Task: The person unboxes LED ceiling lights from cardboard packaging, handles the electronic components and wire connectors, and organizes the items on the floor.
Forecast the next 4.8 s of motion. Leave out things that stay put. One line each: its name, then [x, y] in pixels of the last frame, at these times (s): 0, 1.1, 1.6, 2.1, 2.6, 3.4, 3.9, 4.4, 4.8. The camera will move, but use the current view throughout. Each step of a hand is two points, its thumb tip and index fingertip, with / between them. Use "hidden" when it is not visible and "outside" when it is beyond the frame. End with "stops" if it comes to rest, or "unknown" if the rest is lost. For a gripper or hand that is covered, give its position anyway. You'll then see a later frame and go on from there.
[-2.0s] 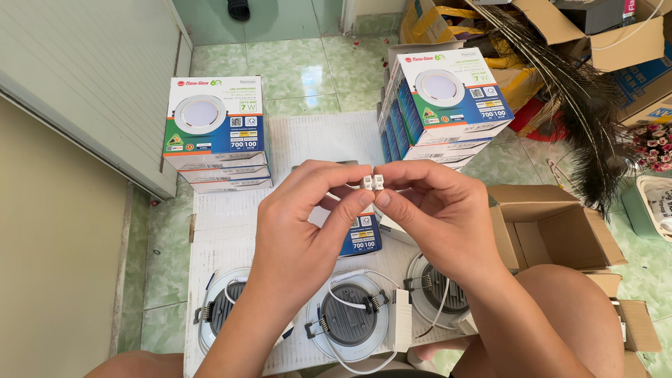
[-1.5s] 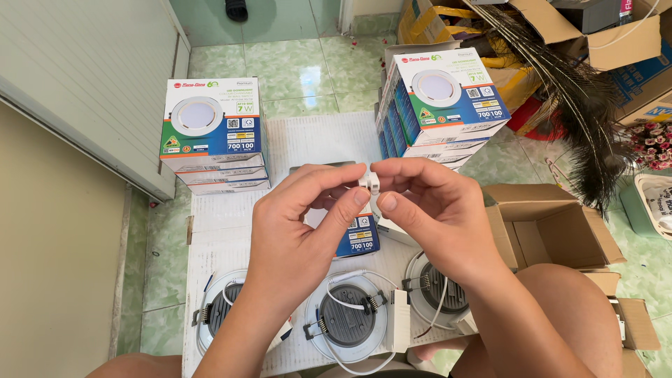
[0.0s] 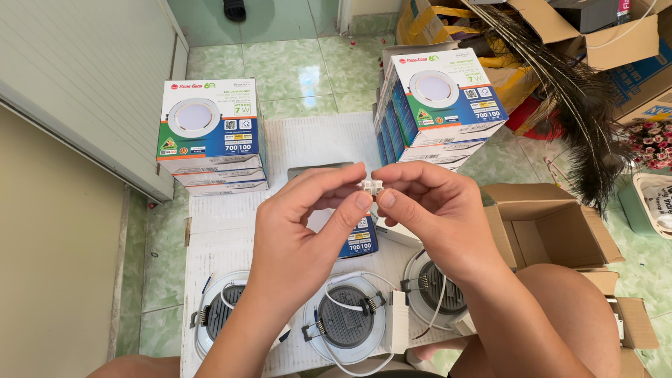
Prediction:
small white wire connector: [372, 186] [364, 191] [370, 190] [370, 192] [367, 191] [366, 193] [367, 195] [367, 204] [379, 188]
white, blue and green LED light box: [335, 217] [335, 217] [335, 217] [335, 217] [335, 217] [335, 217] [335, 217] [333, 217] [338, 202]
left hand: [366, 201]/[364, 171] [368, 206]/[361, 176] [370, 205]/[366, 179] [364, 206]/[359, 183] [362, 203]/[357, 184] [372, 208]/[361, 192] [358, 203]/[355, 186] [319, 214]/[281, 210] [319, 199]/[289, 192]
right hand: [383, 197]/[376, 179] [369, 205]/[371, 178] [370, 206]/[377, 177] [369, 208]/[374, 177] [365, 206]/[371, 176] [367, 209]/[370, 184] [363, 209]/[367, 182] [367, 214]/[371, 201] [379, 202]/[384, 186]

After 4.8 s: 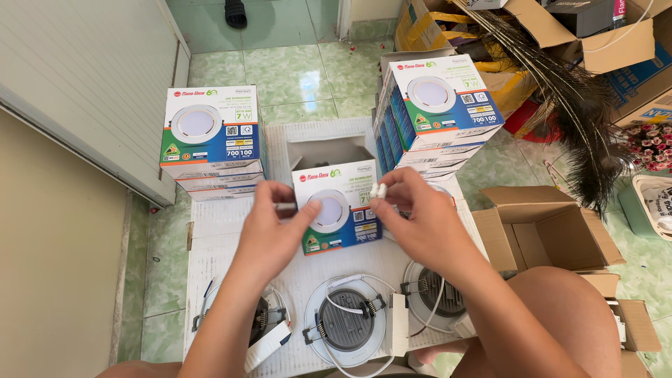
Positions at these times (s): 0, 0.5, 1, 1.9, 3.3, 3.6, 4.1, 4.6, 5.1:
small white wire connector: [378, 191] [360, 231] hidden hidden hidden hidden hidden hidden hidden
white, blue and green LED light box: [337, 206] [330, 207] [329, 209] [331, 207] [201, 97] [204, 108] stops
left hand: [318, 202]/[290, 196] [302, 190]/[307, 205] [282, 201]/[309, 194] [310, 213]/[314, 200] [183, 155]/[133, 108] [175, 157]/[151, 124] [186, 172]/[151, 132] [193, 244]/[185, 222] [197, 317]/[202, 289]
right hand: [378, 205]/[383, 189] [363, 245]/[356, 223] [382, 203]/[365, 191] [373, 206]/[354, 191] [208, 102]/[243, 84] [235, 159]/[251, 83] [244, 168]/[250, 101] [442, 310]/[442, 279] [440, 346]/[436, 315]

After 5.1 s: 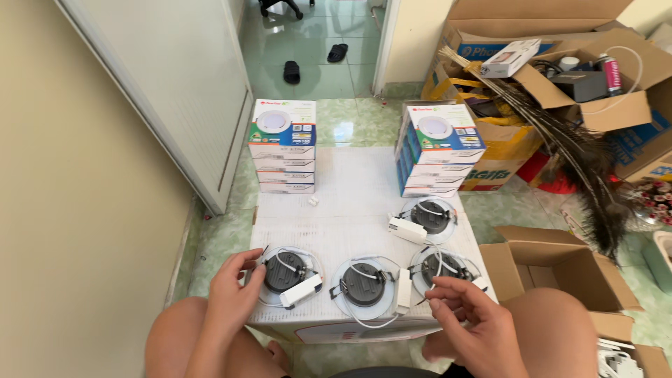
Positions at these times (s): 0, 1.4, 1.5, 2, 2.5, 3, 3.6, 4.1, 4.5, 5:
round white LED downlight: [429, 218] [429, 218] [429, 218] [447, 216] [470, 219] [414, 280] [417, 302] [422, 305] [421, 306] [426, 298]
left hand: [260, 268]/[264, 253] [371, 357]/[375, 350] [379, 353]/[371, 340] [369, 350]/[383, 352] [385, 320]/[388, 327] [375, 276]/[378, 249] [384, 290]/[375, 259] [380, 287]/[379, 261] [384, 291]/[383, 261] [374, 285]/[386, 259]
right hand: [436, 305]/[434, 283] [483, 243]/[485, 225] [466, 230]/[467, 210] [467, 225]/[467, 216] [496, 230]/[500, 218] [456, 284]/[451, 260] [472, 282]/[460, 273] [482, 297]/[473, 298] [478, 293]/[471, 299] [492, 314]/[484, 282]

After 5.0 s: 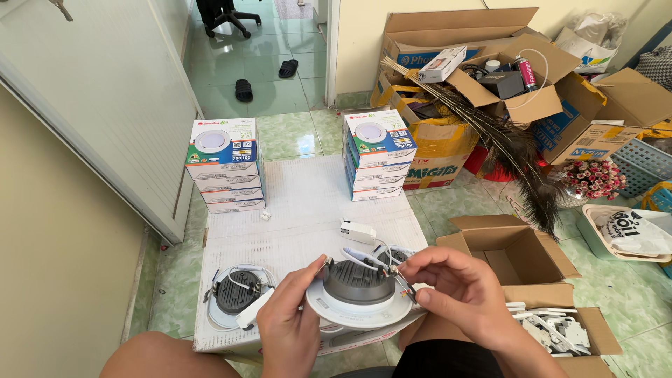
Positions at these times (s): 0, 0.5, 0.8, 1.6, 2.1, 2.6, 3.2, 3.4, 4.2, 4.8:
round white LED downlight: [359, 290] [362, 258] [358, 255] [356, 246] [364, 254] [358, 225] [358, 217] [353, 217] [366, 200] [362, 187]
left hand: [314, 286]/[322, 259] [334, 272]/[330, 258] [331, 266]/[325, 263] [325, 259]/[325, 266] [334, 266]/[326, 281] [321, 238]/[323, 235] [325, 240]/[319, 221] [319, 238]/[312, 215] [316, 214]/[316, 210] [312, 205]/[316, 195]
right hand: [420, 294]/[411, 266] [407, 263]/[402, 240] [405, 262]/[405, 235] [397, 272]/[397, 250] [402, 269]/[413, 239] [398, 236]/[397, 203] [398, 232]/[398, 196] [395, 239]/[396, 198] [405, 204]/[415, 171] [404, 208]/[401, 176]

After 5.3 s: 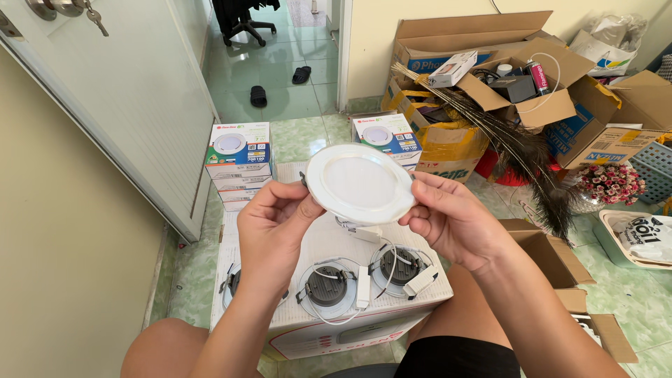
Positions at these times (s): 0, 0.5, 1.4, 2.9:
round white LED downlight: [360, 186] [364, 187] [369, 196] [399, 196]
left hand: [317, 196]/[308, 196] [327, 195]/[319, 193] [327, 216]/[315, 190] [347, 211]/[338, 184]
right hand: [418, 188]/[396, 182] [423, 177]/[408, 209] [419, 202]/[406, 188] [442, 207]/[438, 182]

